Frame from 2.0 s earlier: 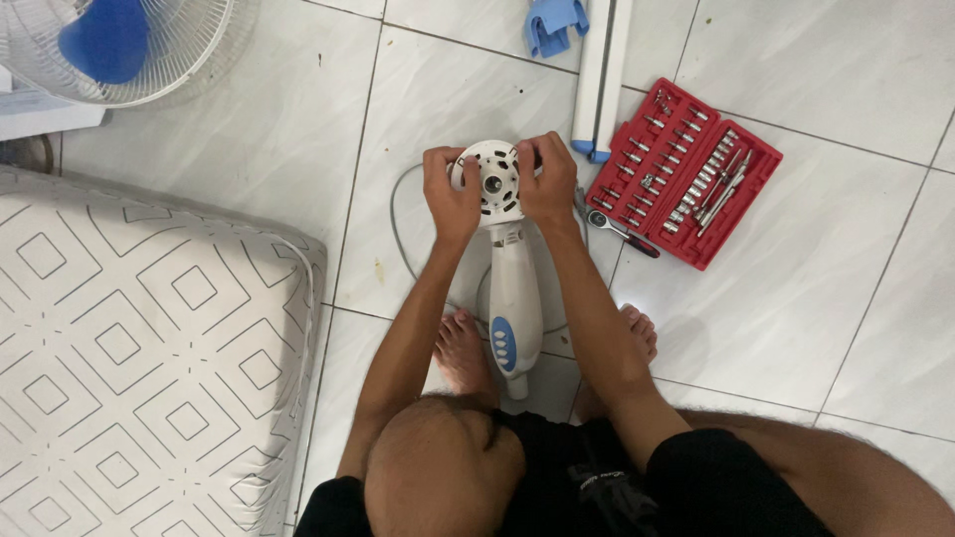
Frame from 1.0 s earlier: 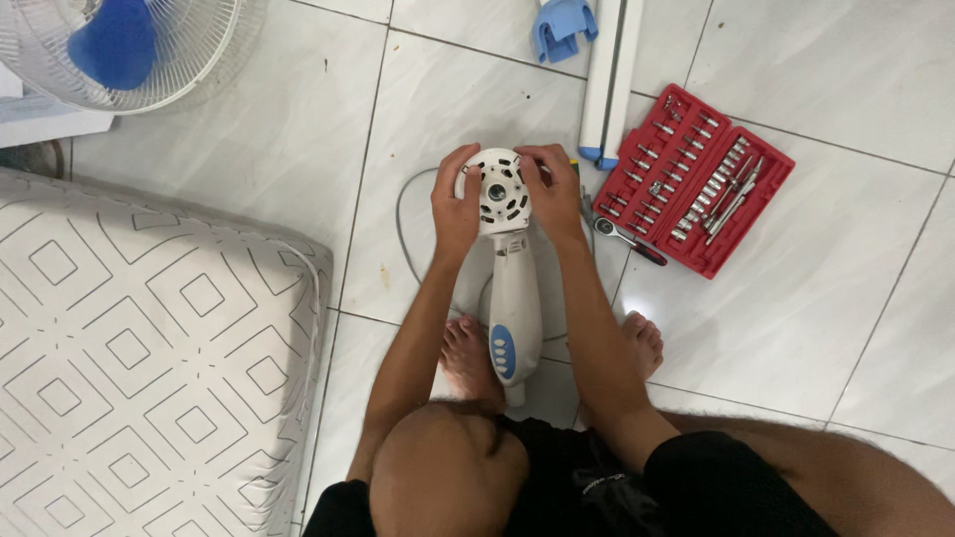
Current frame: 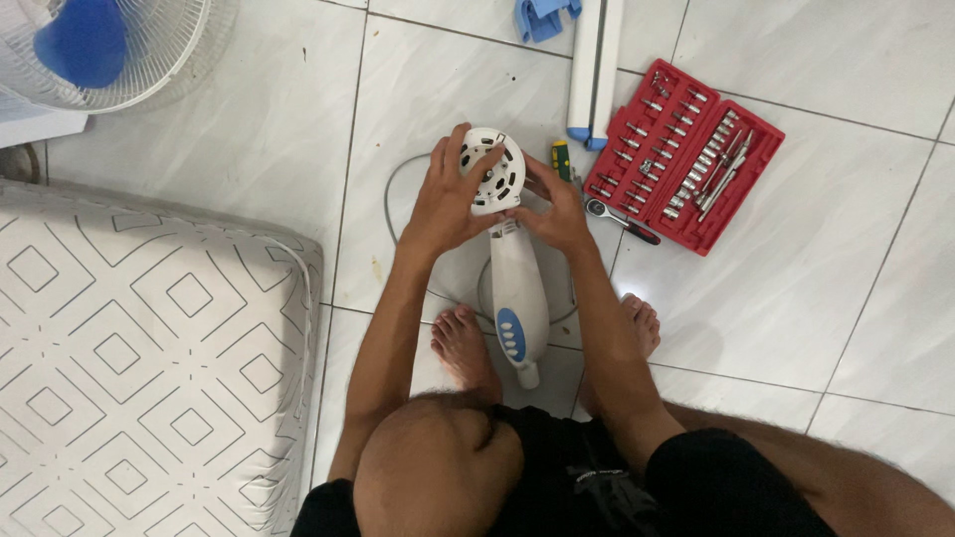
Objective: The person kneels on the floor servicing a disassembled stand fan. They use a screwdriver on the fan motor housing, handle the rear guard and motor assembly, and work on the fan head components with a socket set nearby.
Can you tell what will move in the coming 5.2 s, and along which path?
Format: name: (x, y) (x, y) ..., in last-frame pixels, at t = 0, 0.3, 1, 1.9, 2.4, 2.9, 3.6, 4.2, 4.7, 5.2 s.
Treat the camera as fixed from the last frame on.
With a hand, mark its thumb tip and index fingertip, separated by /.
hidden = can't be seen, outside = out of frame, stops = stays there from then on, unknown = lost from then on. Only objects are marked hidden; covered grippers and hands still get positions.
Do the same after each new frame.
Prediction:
left hand: (508, 220)/(502, 150) (497, 221)/(500, 148) (505, 217)/(497, 144) (492, 220)/(459, 182) (482, 210)/(465, 177) (484, 210)/(466, 179) (477, 208)/(470, 184) (482, 210)/(449, 172) (451, 150)/(449, 127) (451, 151)/(449, 133)
right hand: (507, 216)/(520, 153) (508, 208)/(517, 148) (514, 199)/(514, 144) (514, 167)/(514, 142) (519, 157)/(515, 139) (521, 159)/(517, 142) (512, 162)/(512, 140) (516, 161)/(517, 139) (510, 154)/(510, 126) (510, 153)/(506, 125)

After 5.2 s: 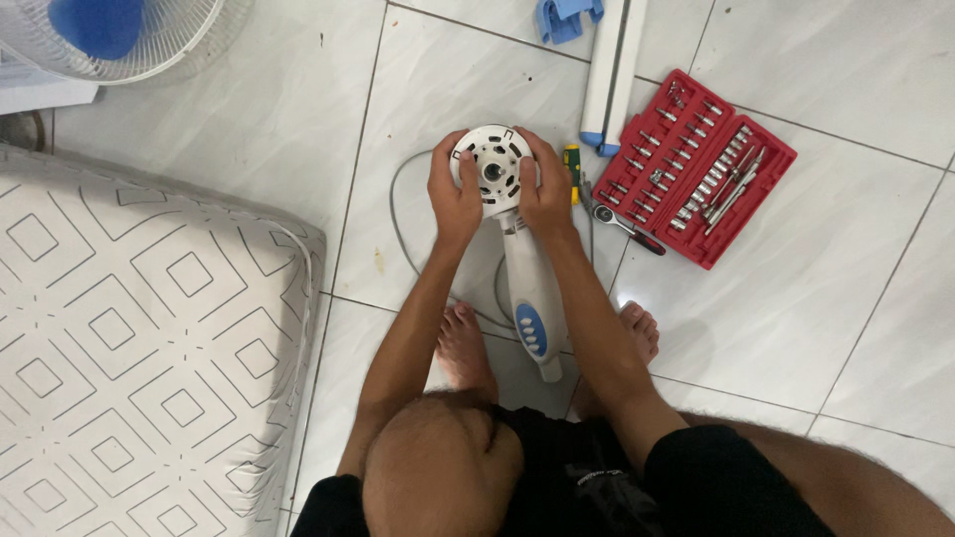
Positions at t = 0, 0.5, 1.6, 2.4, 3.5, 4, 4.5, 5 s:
left hand: (466, 152)/(464, 134) (461, 145)/(464, 130) (472, 159)/(473, 135) (515, 217)/(486, 156) (503, 213)/(490, 164) (490, 220)/(489, 165) (495, 210)/(461, 180) (484, 206)/(455, 185)
right hand: (525, 157)/(522, 130) (515, 149)/(513, 128) (524, 157)/(512, 140) (525, 215)/(530, 143) (511, 207)/(525, 150) (515, 212)/(516, 143) (514, 206)/(509, 172) (512, 209)/(510, 180)

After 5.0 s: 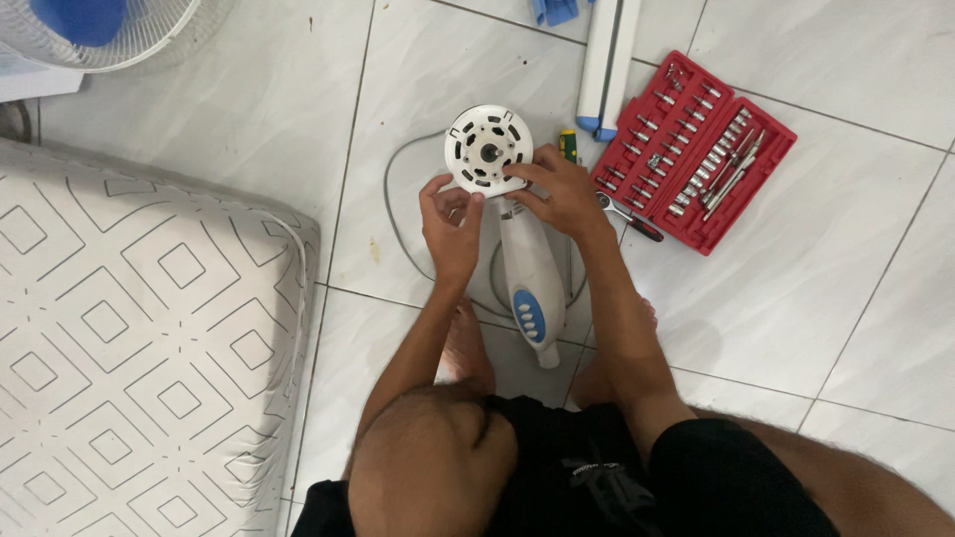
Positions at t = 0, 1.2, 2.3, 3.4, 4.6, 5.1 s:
left hand: (481, 197)/(451, 176) (486, 199)/(485, 201) (455, 139)/(460, 117) (462, 143)/(465, 122) (460, 160)/(441, 128) (484, 202)/(446, 154)
right hand: (510, 201)/(507, 171) (528, 174)/(533, 170) (517, 173)/(524, 122) (513, 138)/(511, 115) (530, 146)/(517, 112) (519, 198)/(525, 139)

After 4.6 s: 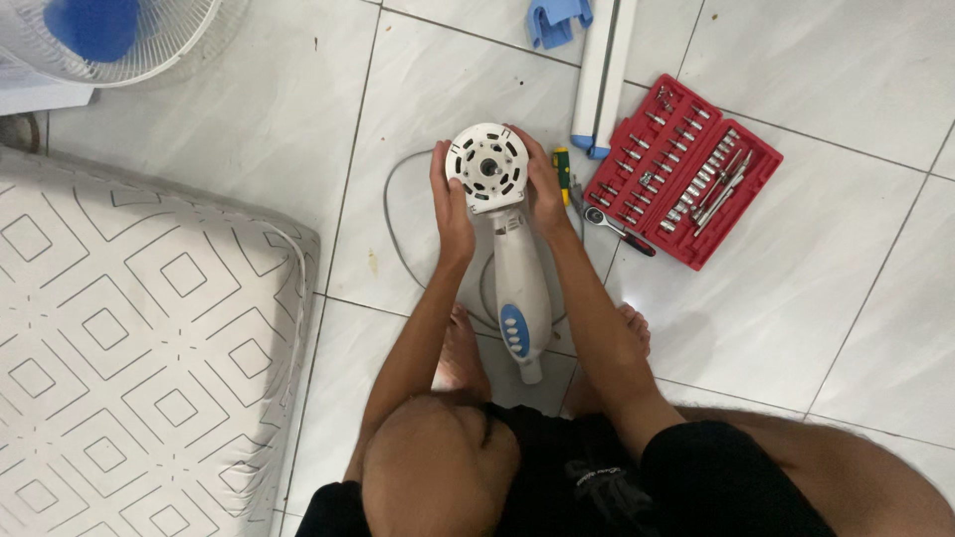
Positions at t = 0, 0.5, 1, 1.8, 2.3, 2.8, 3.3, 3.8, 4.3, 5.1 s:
white fan motor head with control column: (509, 233) (508, 243) (509, 230) (513, 224) (509, 222) (512, 209) (510, 202) (528, 217) (538, 214) (543, 217)
left hand: (457, 175)/(440, 143) (481, 216)/(444, 169) (455, 192)/(445, 151) (464, 162)/(458, 125) (447, 138)/(458, 121) (458, 126)/(453, 99) (499, 147)/(495, 111) (515, 167)/(514, 131) (527, 160)/(521, 129) (538, 165)/(531, 132)
right hand: (527, 162)/(514, 129) (516, 212)/(521, 155) (521, 190)/(520, 141) (520, 147)/(508, 124) (495, 118)/(502, 127) (500, 101)/(508, 86) (515, 149)/(522, 112) (505, 147)/(520, 144) (518, 151)/(527, 136) (537, 162)/(542, 155)

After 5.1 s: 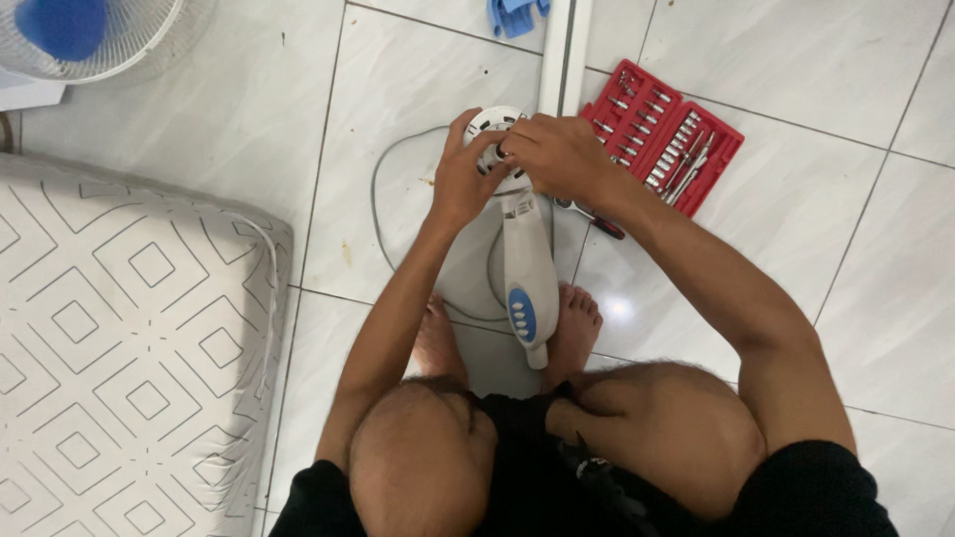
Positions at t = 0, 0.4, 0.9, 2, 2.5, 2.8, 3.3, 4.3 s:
left hand: (513, 166)/(506, 134) (500, 163)/(501, 146) (485, 157)/(492, 148) (474, 161)/(485, 141) (493, 176)/(486, 136) (494, 179)/(486, 139) (498, 188)/(475, 114) (497, 194)/(456, 122)
right hand: (510, 162)/(515, 155) (509, 158)/(501, 149) (502, 174)/(500, 136) (485, 161)/(495, 153) (493, 156)/(506, 149) (492, 159)/(508, 149) (495, 161)/(505, 151) (511, 183)/(523, 141)

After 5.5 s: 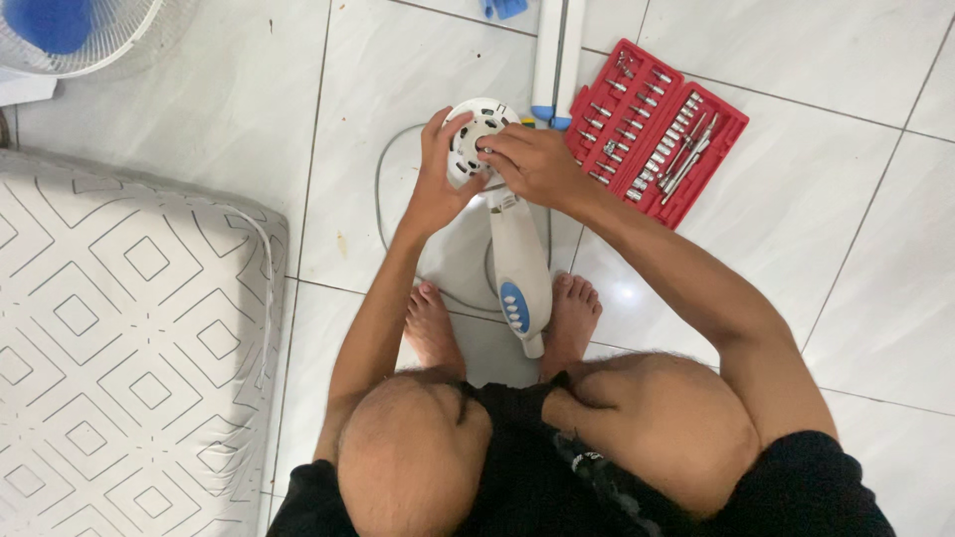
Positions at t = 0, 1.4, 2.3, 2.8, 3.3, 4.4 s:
left hand: (487, 181)/(466, 113) (488, 170)/(468, 115) (491, 171)/(483, 118) (498, 173)/(487, 123) (511, 158)/(498, 117) (501, 161)/(499, 147)
right hand: (487, 158)/(482, 147) (498, 157)/(496, 147) stops

